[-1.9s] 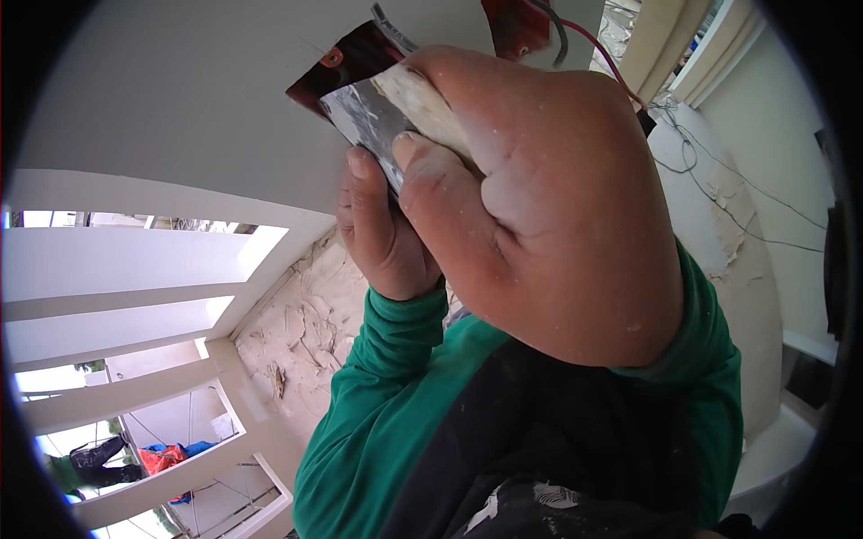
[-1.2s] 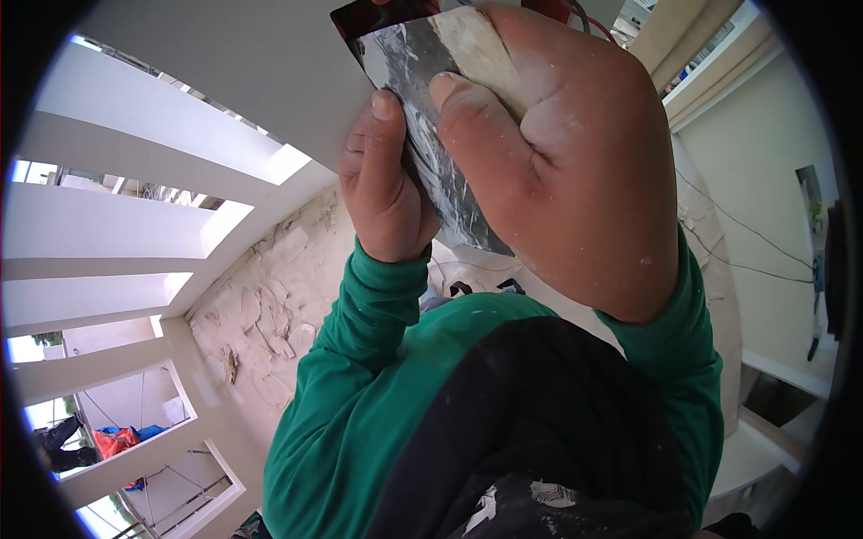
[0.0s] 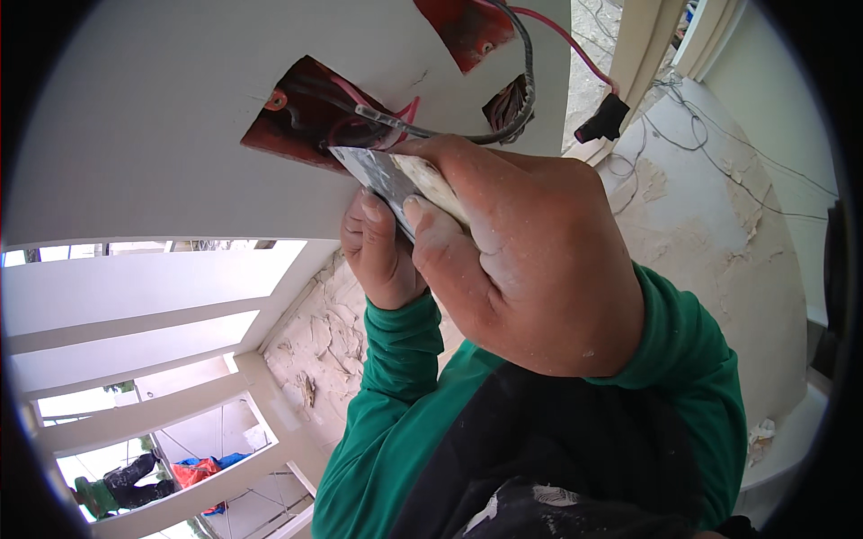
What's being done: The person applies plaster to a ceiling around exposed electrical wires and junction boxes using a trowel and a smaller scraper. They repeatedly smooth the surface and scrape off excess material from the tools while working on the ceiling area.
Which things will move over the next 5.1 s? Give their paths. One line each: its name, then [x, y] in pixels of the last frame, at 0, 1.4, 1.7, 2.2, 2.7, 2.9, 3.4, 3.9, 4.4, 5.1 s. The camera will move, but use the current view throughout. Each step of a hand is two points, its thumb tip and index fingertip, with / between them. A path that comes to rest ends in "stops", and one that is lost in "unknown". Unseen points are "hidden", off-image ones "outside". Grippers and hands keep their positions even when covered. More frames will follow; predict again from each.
wide metal scraper with wooden grip: [394, 179] [413, 341] [415, 351] [374, 365] [423, 347] [402, 364] [399, 356] [390, 318] [411, 300] [410, 302]
small folded piece of sandpaper: hidden hidden hidden [424, 258] [425, 268] [411, 270] [417, 270] [308, 129] [271, 130] [352, 172]
left hand: [361, 201]/[399, 174] [371, 308]/[374, 299] [353, 309]/[379, 306] [309, 306]/[351, 300] [397, 261]/[396, 254] [382, 265]/[391, 263] [376, 257]/[382, 254] [321, 241]/[286, 219] [355, 221]/[316, 207] [352, 221]/[313, 210]
right hand: [432, 213]/[401, 158] [427, 297]/[425, 251] [430, 322]/[424, 282] [447, 267]/[449, 249] [441, 316]/[412, 243] [427, 283]/[408, 258] [414, 287]/[405, 260] [298, 140]/[290, 114] [307, 148]/[283, 137] [347, 171]/[327, 147]

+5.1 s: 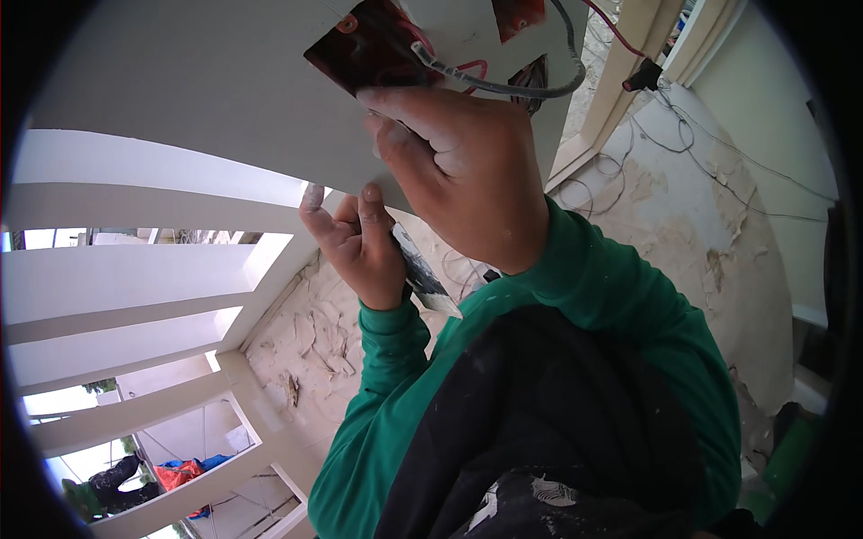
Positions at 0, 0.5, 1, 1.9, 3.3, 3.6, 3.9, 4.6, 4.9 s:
wide metal scraper with wooden grip: [423, 275] [428, 275] [424, 277] hidden [420, 277] [421, 278] [422, 274] [469, 329] [483, 279]
small folded piece of sandpaper: [391, 121] [404, 128] [378, 101] hidden [386, 101] [347, 86] [353, 79] [401, 248] [357, 291]
left hand: [366, 189]/[324, 178] [374, 188]/[332, 178] [372, 189]/[329, 178] [330, 208]/[287, 206] [366, 193]/[325, 180] [367, 192]/[326, 179] [369, 187]/[332, 169] [368, 273]/[378, 268] [311, 299]/[322, 281]
right hand: [386, 120]/[367, 94] [392, 122]/[370, 98] [365, 117]/[350, 94] [372, 179]/[358, 126] [384, 119]/[372, 92] [329, 91]/[324, 71] [353, 85]/[340, 71] [497, 381]/[447, 284] [493, 310]/[463, 274]

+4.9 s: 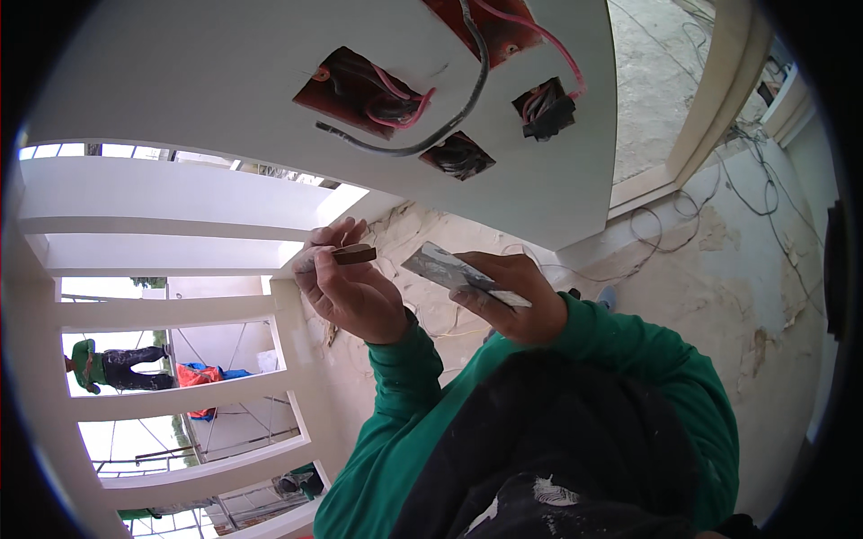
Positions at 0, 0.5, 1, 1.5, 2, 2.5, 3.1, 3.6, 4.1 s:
wide metal scraper with wooden grip: [458, 275] [402, 231] [363, 239] [356, 247] [374, 266] [371, 260] [360, 245] [360, 240] [352, 230]
left hand: [316, 252]/[328, 240] [342, 211]/[346, 186] [328, 183]/[355, 141] [326, 181]/[351, 139] [323, 175]/[347, 135] [324, 173]/[344, 134] [324, 169]/[346, 131] [324, 166]/[346, 128] [327, 163]/[348, 125]
right hand: [459, 304]/[443, 265] [411, 241]/[361, 194] [392, 222]/[325, 178] [385, 227]/[317, 183] [392, 237]/[329, 202] [391, 227]/[322, 198] [379, 204]/[311, 180] [377, 202]/[309, 176] [375, 202]/[305, 168]

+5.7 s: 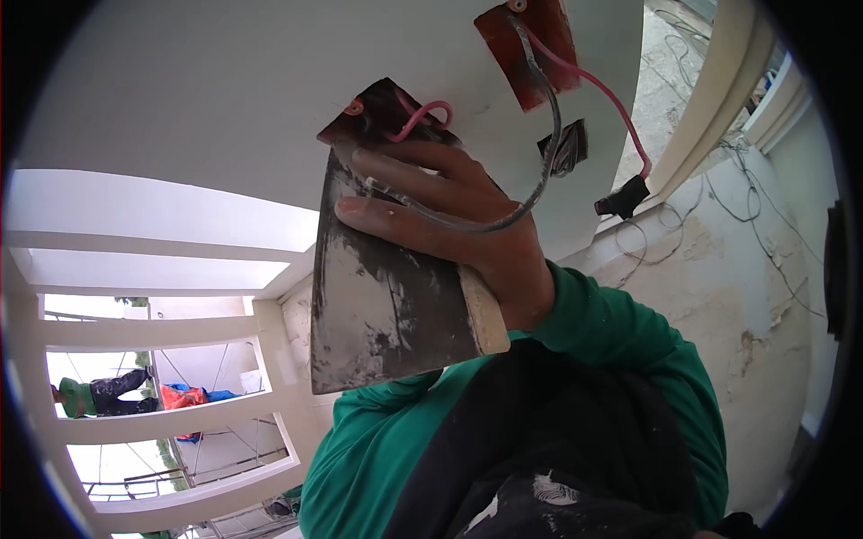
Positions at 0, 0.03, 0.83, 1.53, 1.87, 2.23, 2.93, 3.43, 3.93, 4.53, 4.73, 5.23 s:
wide metal scraper with wooden grip: [395, 296] [397, 299] [475, 217] [538, 293] [411, 357] [474, 336] [423, 347] [428, 344] [437, 346] [479, 288] [497, 325] [579, 282]
small folded piece of sandpaper: hidden hidden [424, 241] hidden hidden hidden [404, 131] [399, 152] [412, 128] [586, 243] [576, 285] hidden
left hand: [385, 263]/[392, 184] [393, 269]/[398, 186] [483, 292]/[450, 208] [440, 277]/[391, 212] [399, 340]/[413, 341] [438, 324]/[461, 304] [395, 328]/[439, 312] [402, 321]/[441, 310] [411, 325]/[451, 312] [457, 288]/[462, 274] [478, 271]/[476, 261] [488, 206]/[425, 173]
right hand: [391, 281]/[343, 214] [392, 276]/[343, 207] [408, 254]/[374, 158] [486, 286]/[465, 248] [483, 332]/[453, 304] [466, 313]/[456, 276] [383, 139]/[385, 113] [378, 157]/[380, 129] [392, 151]/[390, 122] [585, 252]/[585, 227] [578, 291]/[573, 264] [605, 295]/[603, 292]

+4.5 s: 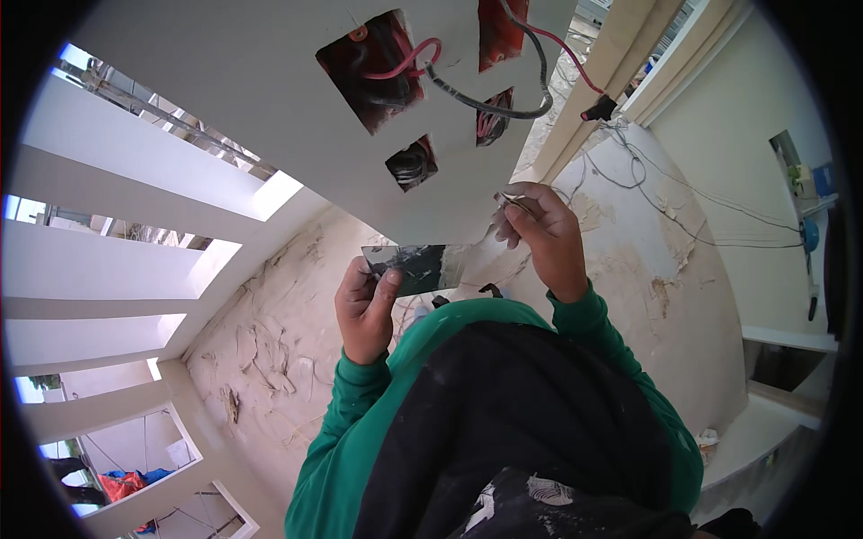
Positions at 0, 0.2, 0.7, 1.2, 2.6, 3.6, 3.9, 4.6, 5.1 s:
wide metal scraper with wooden grip: [415, 268] [446, 298] [509, 243] [522, 263] [528, 257] [524, 259] [523, 261] [435, 283] [397, 347]
small folded piece of sandpaper: [510, 203] [507, 247] hidden hidden hidden hidden hidden [504, 255] [410, 286]
left hand: [393, 272]/[395, 258] [414, 247]/[410, 238] [431, 165]/[367, 137] [425, 165]/[359, 134] [383, 197]/[324, 164] [442, 161]/[403, 128] [421, 187]/[375, 161] [412, 270]/[397, 246] [395, 275]/[406, 296]
right hand: [511, 211]/[505, 191] [512, 250]/[498, 229] [536, 250]/[533, 247] [537, 253]/[529, 253] [545, 244]/[541, 249] [539, 248]/[537, 252] [537, 246]/[532, 251] [492, 275]/[485, 259] [450, 271]/[437, 272]

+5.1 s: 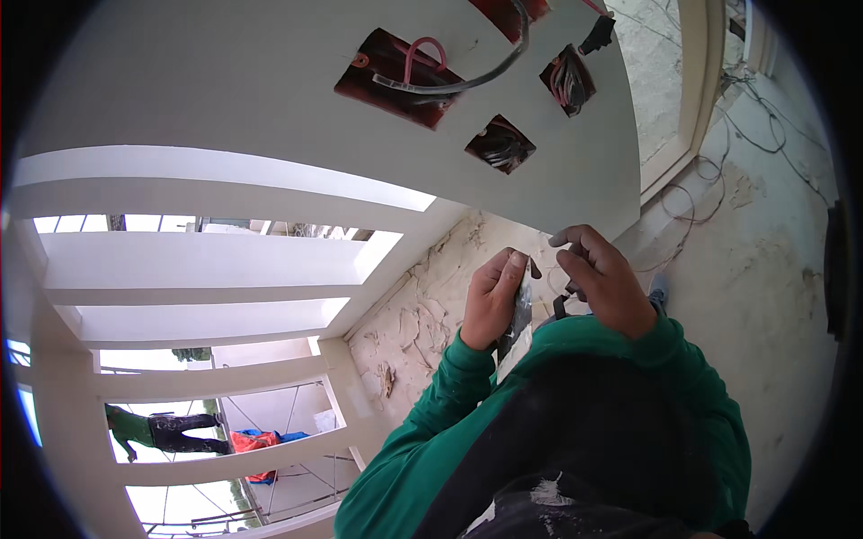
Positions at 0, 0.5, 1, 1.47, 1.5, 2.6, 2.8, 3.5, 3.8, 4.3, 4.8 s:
wide metal scraper with wooden grip: [516, 327] [514, 351] [471, 339] [493, 343] [494, 345] [531, 355] [529, 355] [528, 355] [526, 354] [523, 347] [519, 351]
small folded piece of sandpaper: [533, 267] [519, 272] [503, 278] [359, 89] [358, 92] [340, 92] [338, 91] [338, 89] [345, 88] [341, 87] [332, 93]
left hand: [516, 256]/[530, 278] [546, 298]/[546, 299] [491, 278]/[490, 273] [507, 282]/[514, 266] [509, 283]/[516, 266] [526, 290]/[525, 273] [527, 289]/[527, 272] [526, 287]/[528, 269] [522, 286]/[525, 268] [519, 290]/[522, 272] [514, 298]/[517, 281]
right hand: [566, 251]/[557, 253] [551, 268]/[550, 269] [508, 281]/[510, 284] [380, 95]/[369, 117] [380, 97]/[369, 120] [351, 95]/[336, 105] [349, 94]/[339, 104] [360, 85]/[358, 104] [359, 82]/[357, 108] [363, 81]/[354, 116] [359, 83]/[357, 102]

